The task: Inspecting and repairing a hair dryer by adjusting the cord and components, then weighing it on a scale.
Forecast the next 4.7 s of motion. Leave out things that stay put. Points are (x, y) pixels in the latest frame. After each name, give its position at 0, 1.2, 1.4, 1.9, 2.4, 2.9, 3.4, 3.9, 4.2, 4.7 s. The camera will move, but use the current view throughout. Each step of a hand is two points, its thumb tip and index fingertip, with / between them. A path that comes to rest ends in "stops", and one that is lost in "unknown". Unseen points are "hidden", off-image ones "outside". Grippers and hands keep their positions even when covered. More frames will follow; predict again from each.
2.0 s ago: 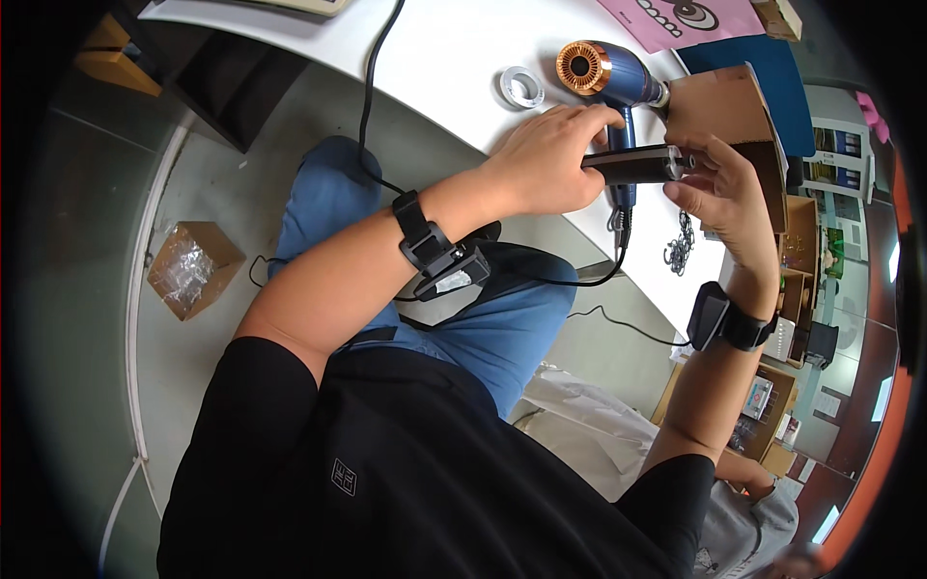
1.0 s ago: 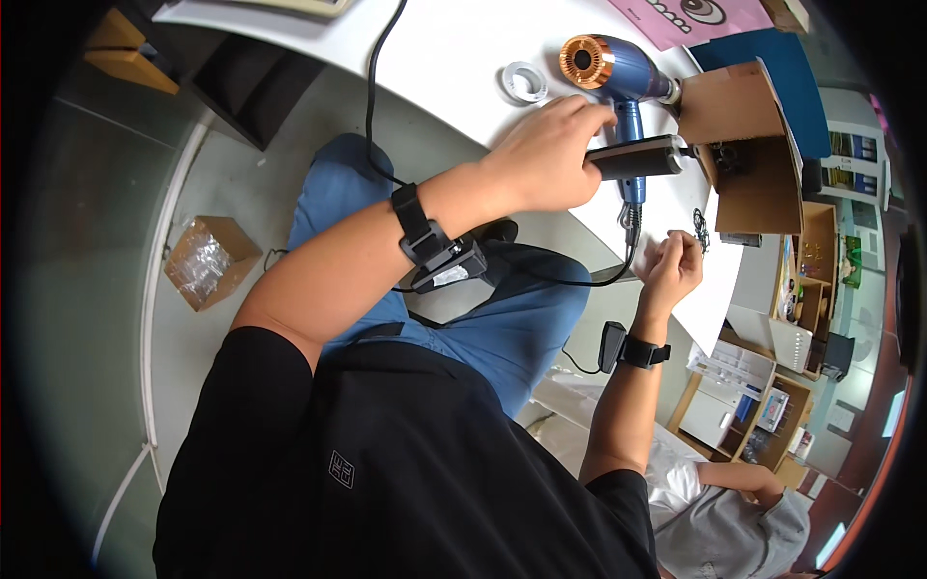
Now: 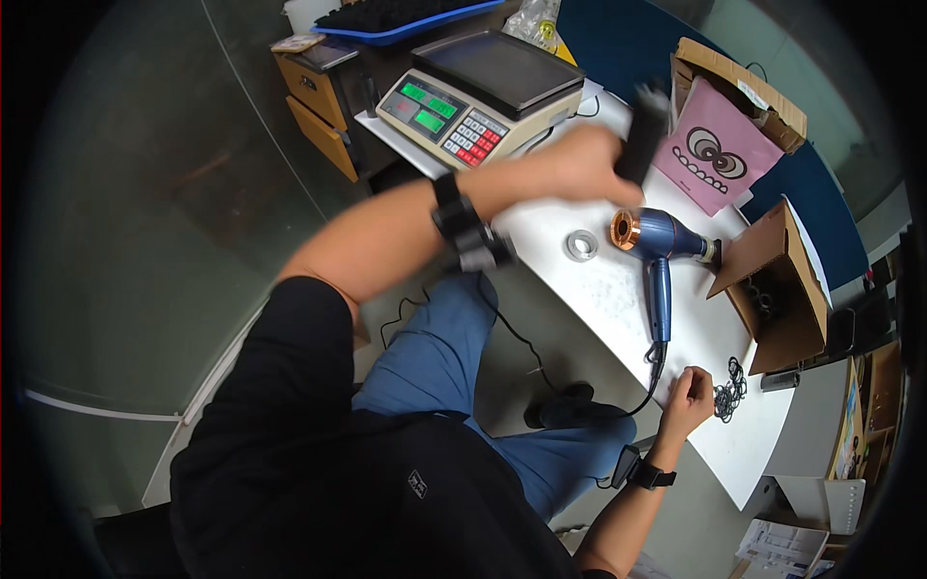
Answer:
black cylindrical bottle with silver ends: (642, 138) (512, 39) (512, 39) (512, 39) (510, 40) (503, 35) (632, 229) (646, 310) (654, 303) (662, 308)
left hand: (631, 204)/(606, 179) (474, 41)/(464, 24) (475, 47)/(467, 29) (480, 48)/(472, 29) (499, 65)/(490, 43) (507, 71)/(488, 58) (625, 279)/(614, 254) (627, 336)/(627, 299) (661, 329)/(665, 279) (664, 328)/(669, 293)
right hand: (689, 369)/(685, 370) (689, 371)/(684, 377) (690, 373)/(684, 382) (692, 374)/(686, 383) (691, 374)/(685, 380) (686, 372)/(683, 375) (680, 365)/(678, 370) (686, 369)/(683, 371) (691, 332)/(698, 325) (674, 319)/(686, 292)

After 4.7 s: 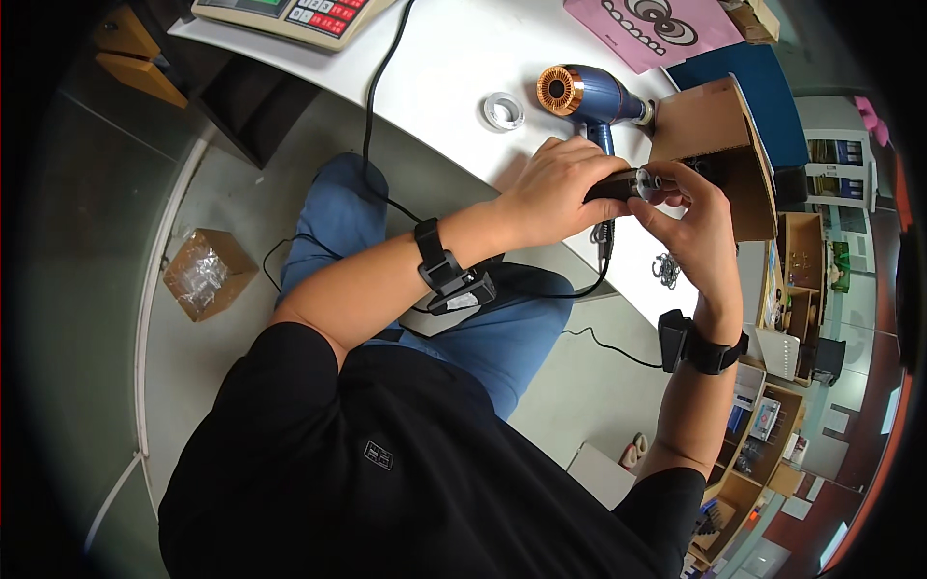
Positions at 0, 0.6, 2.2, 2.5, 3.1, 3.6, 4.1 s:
left hand: (626, 212)/(626, 171) (630, 216)/(632, 174) (632, 195)/(640, 165) (631, 195)/(638, 166) (633, 204)/(641, 157) (548, 157)/(552, 148) (536, 157)/(536, 154)
right hand: (639, 204)/(648, 172) (639, 205)/(650, 173) (639, 204)/(646, 170) (643, 202)/(651, 170) (695, 226)/(708, 206) (656, 295)/(667, 289) (655, 275)/(676, 266)

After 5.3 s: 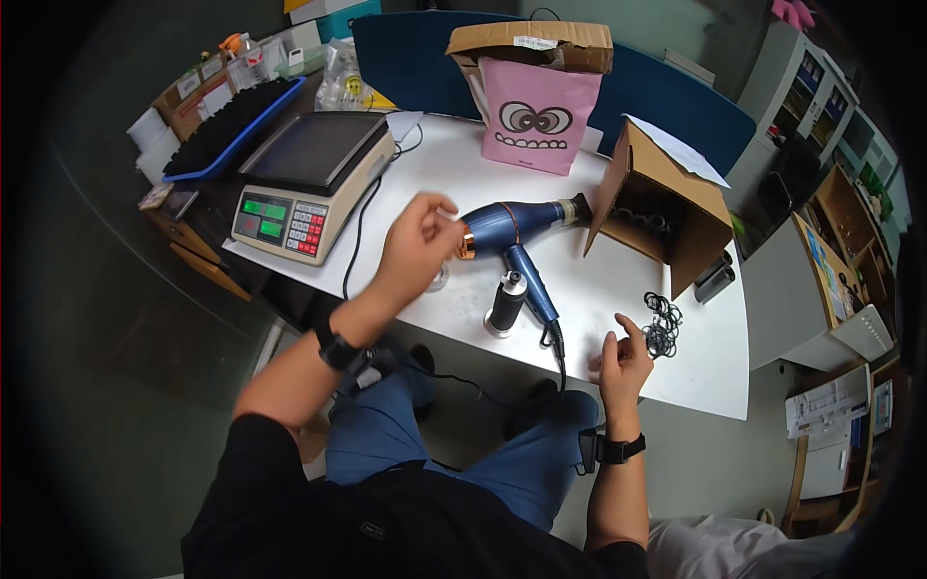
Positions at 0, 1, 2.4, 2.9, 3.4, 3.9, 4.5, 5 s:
clear plastic shrink sleeve: hidden hidden (479, 210) (494, 402) (500, 389) (493, 411) (485, 409) (507, 364)
left hand: (458, 226)/(455, 217) (513, 55)/(503, 53) (471, 163)/(484, 171) (491, 368)/(500, 377) (480, 383)/(488, 386) (480, 399)/(486, 394) (464, 399)/(470, 396) (459, 362)/(473, 359)
right hand: (610, 334)/(615, 315) (602, 339)/(603, 331) (612, 334)/(608, 333) (519, 381)/(520, 382) (500, 406)/(511, 396) (490, 429)/(490, 417) (481, 424)/(496, 420) (514, 395)/(518, 374)

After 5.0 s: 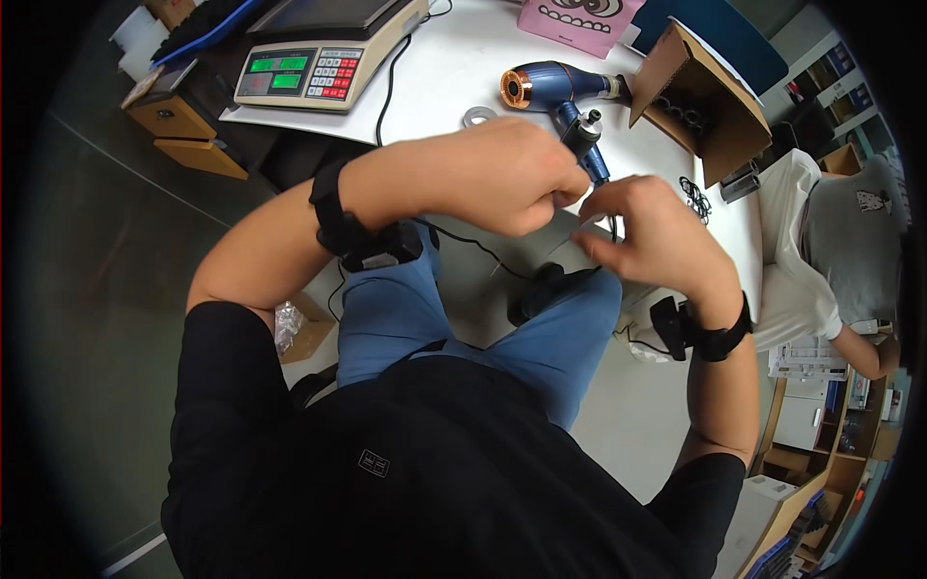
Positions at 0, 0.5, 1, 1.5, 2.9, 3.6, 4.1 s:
clear plastic shrink sleeve: (585, 207) (628, 95) (603, 100) (609, 105) (581, 144) (582, 153) (583, 156)
left hand: (535, 199)/(550, 199) (584, 72)/(618, 76) (563, 88)/(582, 88) (567, 84)/(583, 88) (576, 118)/(587, 118) (555, 139)/(567, 135) (555, 154)/(561, 153)
right hand: (590, 241)/(591, 221) (640, 114)/(663, 109) (627, 118)/(637, 101) (618, 151)/(623, 134) (593, 152)/(603, 160) (574, 179)/(581, 186) (581, 180)/(588, 184)

